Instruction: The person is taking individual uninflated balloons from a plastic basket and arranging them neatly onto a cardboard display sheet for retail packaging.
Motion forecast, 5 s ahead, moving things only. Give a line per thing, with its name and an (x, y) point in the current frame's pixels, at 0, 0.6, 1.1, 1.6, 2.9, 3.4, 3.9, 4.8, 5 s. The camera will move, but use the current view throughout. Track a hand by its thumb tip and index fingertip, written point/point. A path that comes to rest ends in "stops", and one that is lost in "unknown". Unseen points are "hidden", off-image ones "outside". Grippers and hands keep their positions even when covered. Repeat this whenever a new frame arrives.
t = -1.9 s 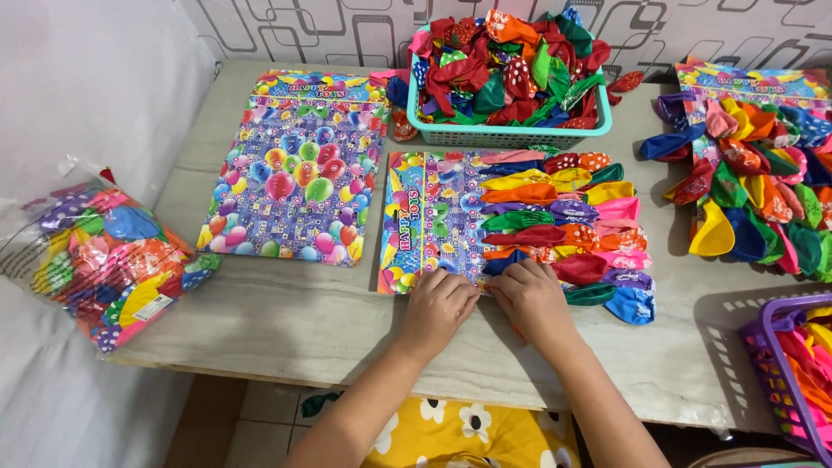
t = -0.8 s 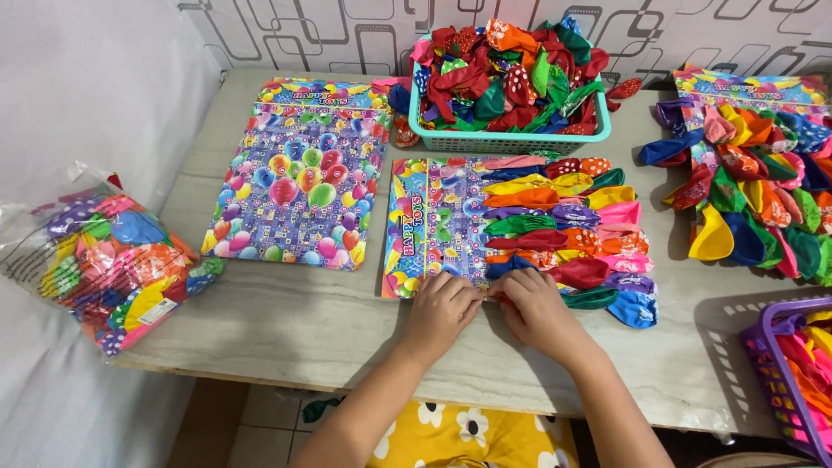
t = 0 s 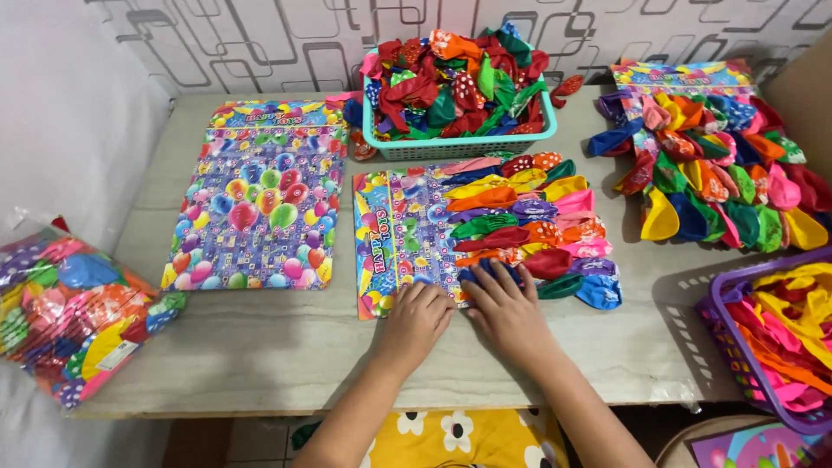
orange balloon: (502, 294) (509, 291) (502, 289) (476, 297) (501, 299) (501, 299) (501, 299) (508, 296) (510, 294)
right hand: (464, 310)/(462, 284) (534, 279)/(532, 276) (517, 276)/(519, 257) (474, 285)/(482, 242) (602, 299)/(613, 265) (636, 268)/(626, 246) (580, 281)/(581, 269) (531, 285)/(526, 294) (530, 282)/(521, 281)

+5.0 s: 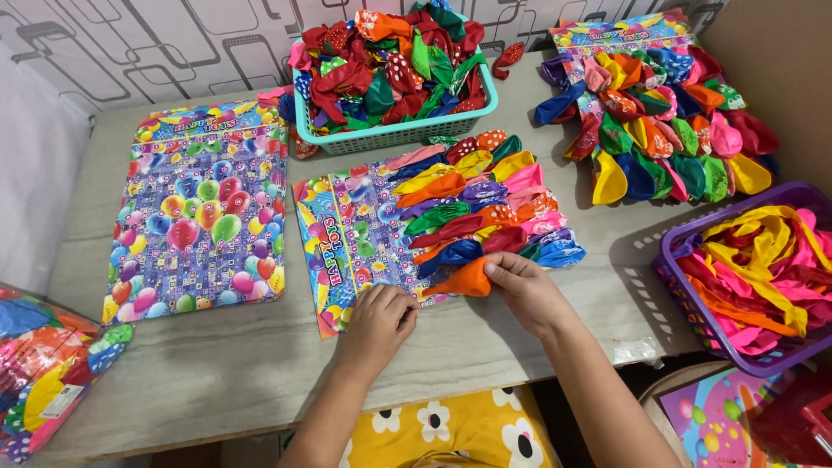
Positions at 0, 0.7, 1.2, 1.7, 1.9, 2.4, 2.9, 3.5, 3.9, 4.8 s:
orange balloon: (467, 279) (430, 300) (469, 302) (467, 278) (472, 295) (462, 300) (484, 279) (463, 283) (452, 325) (452, 325)
left hand: (413, 309)/(415, 309) (415, 309)/(416, 309) (415, 309)/(417, 311) (415, 310)/(416, 312) (415, 311)/(416, 311) (415, 308)/(418, 310) (417, 314)/(413, 310) (413, 316)/(412, 311) (394, 278)/(399, 272) (427, 215)/(415, 189)
right hand: (485, 265)/(477, 265) (420, 314)/(414, 271) (471, 273)/(469, 259) (486, 264)/(496, 257) (507, 246)/(498, 242) (471, 287)/(480, 282) (407, 317)/(402, 274) (479, 252)/(478, 236) (474, 170)/(466, 163) (460, 160)/(459, 160)

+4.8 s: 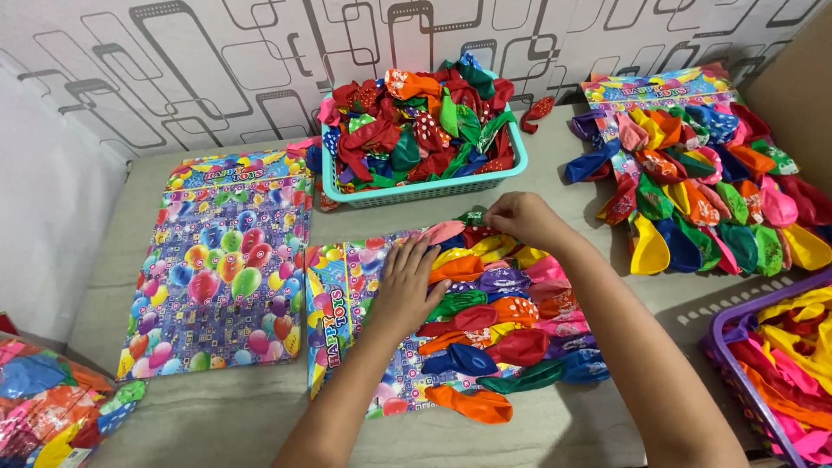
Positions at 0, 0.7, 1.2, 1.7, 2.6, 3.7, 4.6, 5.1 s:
cardboard display sheet partly filled with balloons: (449, 320) (448, 323) (446, 320) (451, 321) (446, 319) (465, 309) (482, 307) (482, 303)
orange balloon: (476, 404) (476, 404) (476, 404) (476, 404) hidden (510, 367) (488, 370) (488, 370)
left hand: (451, 279)/(439, 249) (444, 285)/(439, 250) (446, 284)/(440, 248) (442, 277)/(441, 245) (483, 364)/(484, 341) (498, 363)/(491, 310) (338, 273)/(346, 255) (332, 267)/(333, 248)
right hand: (487, 221)/(485, 219) (429, 279)/(430, 236) (426, 275)/(425, 239) (504, 258)/(513, 221) (497, 354)/(499, 341) (508, 374)/(502, 331) (441, 246)/(432, 236) (387, 175)/(388, 174)

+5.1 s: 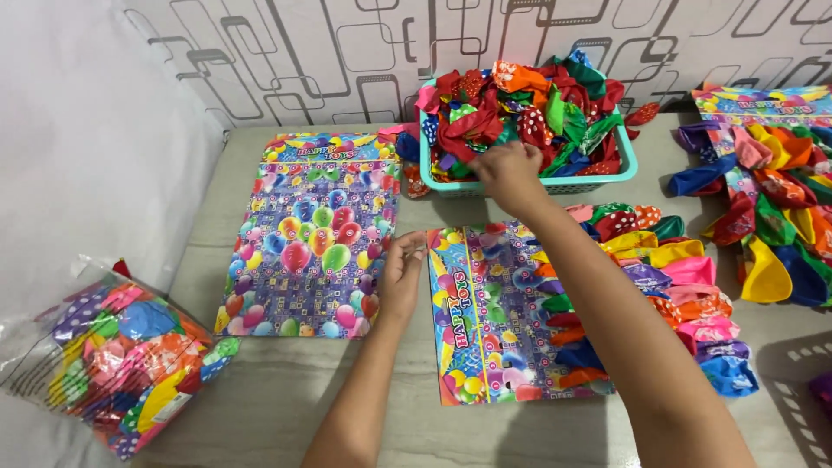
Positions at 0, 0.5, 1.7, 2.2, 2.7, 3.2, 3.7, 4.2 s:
dark green balloon: (478, 169) (533, 187) (484, 237) (489, 241) (484, 244) (493, 250) (521, 239) (515, 241)
left hand: (417, 255)/(421, 235) (450, 247)/(459, 228) (487, 244)/(485, 228) (482, 241)/(484, 234) (485, 243)/(484, 232) (481, 241)/(467, 223) (426, 227)/(417, 202) (437, 238)/(436, 217)
right hand: (476, 169)/(476, 168) (546, 194)/(540, 175) (488, 243)/(487, 237) (487, 243)/(485, 238) (488, 245)/(484, 241) (480, 247)/(481, 242) (513, 223)/(512, 222) (504, 229)/(501, 226)

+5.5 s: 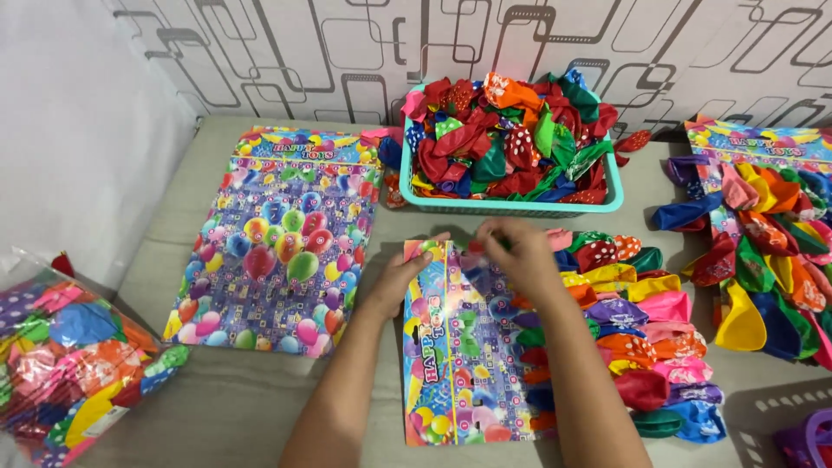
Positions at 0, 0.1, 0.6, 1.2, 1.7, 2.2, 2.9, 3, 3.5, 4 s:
dark green balloon: (499, 244) (487, 253) (478, 254) (475, 258) (489, 247) (511, 251) stops
left hand: (443, 250)/(445, 254) (441, 249)/(445, 253) (436, 250)/(441, 253) (435, 243)/(443, 249) (430, 245)/(439, 241) (434, 271)/(433, 229) (408, 247)/(405, 219) stops
right hand: (480, 246)/(474, 242) (471, 251)/(467, 245) (462, 255)/(462, 252) (464, 259)/(461, 251) (477, 251)/(479, 244) (526, 208)/(537, 187) (512, 212)/(511, 199) (515, 210)/(511, 200) (553, 200)/(569, 180) (576, 199)/(586, 168)

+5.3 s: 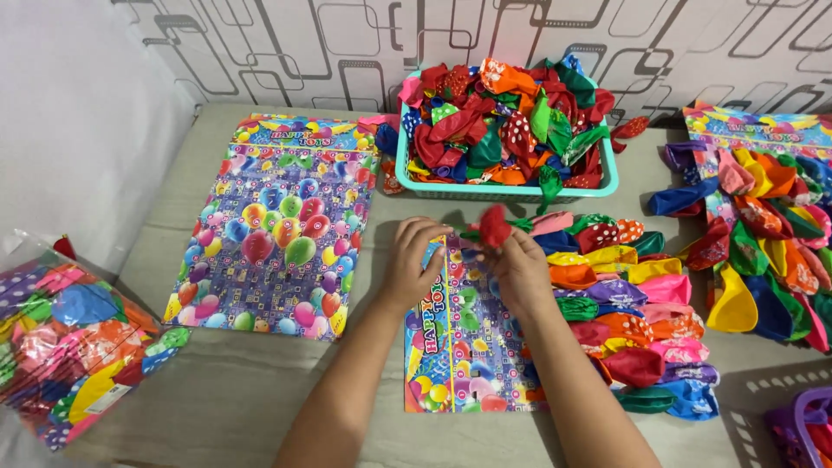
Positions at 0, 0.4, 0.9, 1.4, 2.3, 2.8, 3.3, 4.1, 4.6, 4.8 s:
red balloon: (494, 226) (465, 255) (486, 258) (471, 257) (458, 263) (487, 248) (478, 257) (495, 248) (506, 243) (508, 240)
left hand: (442, 248)/(451, 229) (466, 271)/(465, 245) (457, 258)/(461, 241) (458, 257)/(460, 245) (448, 250)/(441, 228) (406, 229)/(401, 205) (432, 247)/(434, 246) (434, 254)/(438, 245) (429, 250)/(434, 229) (429, 251)/(433, 229)
right hand: (496, 222)/(491, 230) (467, 256)/(477, 254) (493, 240)/(495, 236) (461, 254)/(461, 244) (455, 262)/(454, 258) (482, 243)/(478, 239) (472, 250)/(471, 248) (472, 248)/(471, 248) (531, 240)/(531, 231) (537, 233)/(539, 213)

